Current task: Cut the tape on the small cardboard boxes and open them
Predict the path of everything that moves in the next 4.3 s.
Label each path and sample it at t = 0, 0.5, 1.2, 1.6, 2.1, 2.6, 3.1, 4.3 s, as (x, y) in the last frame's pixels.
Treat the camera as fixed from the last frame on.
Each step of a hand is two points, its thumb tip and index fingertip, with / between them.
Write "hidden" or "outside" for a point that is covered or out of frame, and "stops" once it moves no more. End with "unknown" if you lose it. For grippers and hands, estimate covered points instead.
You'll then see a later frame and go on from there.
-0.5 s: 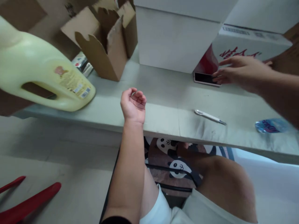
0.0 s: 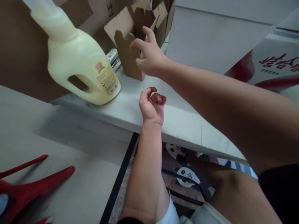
small cardboard box with tape patches: (130, 50) (140, 51) (201, 112) (209, 110) (204, 114) (203, 116) (192, 100) (196, 122)
left hand: (149, 89)/(154, 92) (140, 91)/(147, 95) (164, 80)/(178, 86) (199, 89)/(195, 96) (203, 92)/(198, 85) (203, 95)/(205, 92) (177, 90)/(183, 86) (210, 102)/(207, 96)
right hand: (141, 62)/(133, 53) (157, 63)/(152, 63) (247, 140)/(276, 120) (259, 139)/(260, 123) (264, 140)/(278, 121) (265, 137)/(258, 132) (257, 129)/(244, 116) (274, 131)/(237, 118)

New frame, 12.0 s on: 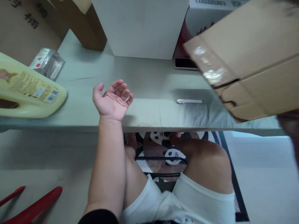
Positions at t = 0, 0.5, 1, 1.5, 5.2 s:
left hand: (99, 83)/(116, 82) (111, 81)/(127, 82) (110, 77)/(127, 82) (83, 86)/(96, 86) unknown

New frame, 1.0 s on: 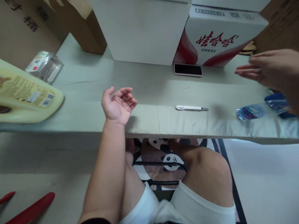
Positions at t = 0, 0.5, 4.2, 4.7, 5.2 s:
small cardboard box with notched flaps: (84, 28) (84, 28) hidden (135, 113) (136, 109)
left hand: (109, 83)/(126, 89) (80, 92)/(93, 93) unknown
right hand: (243, 64)/(243, 63) (166, 73)/(165, 76) unknown

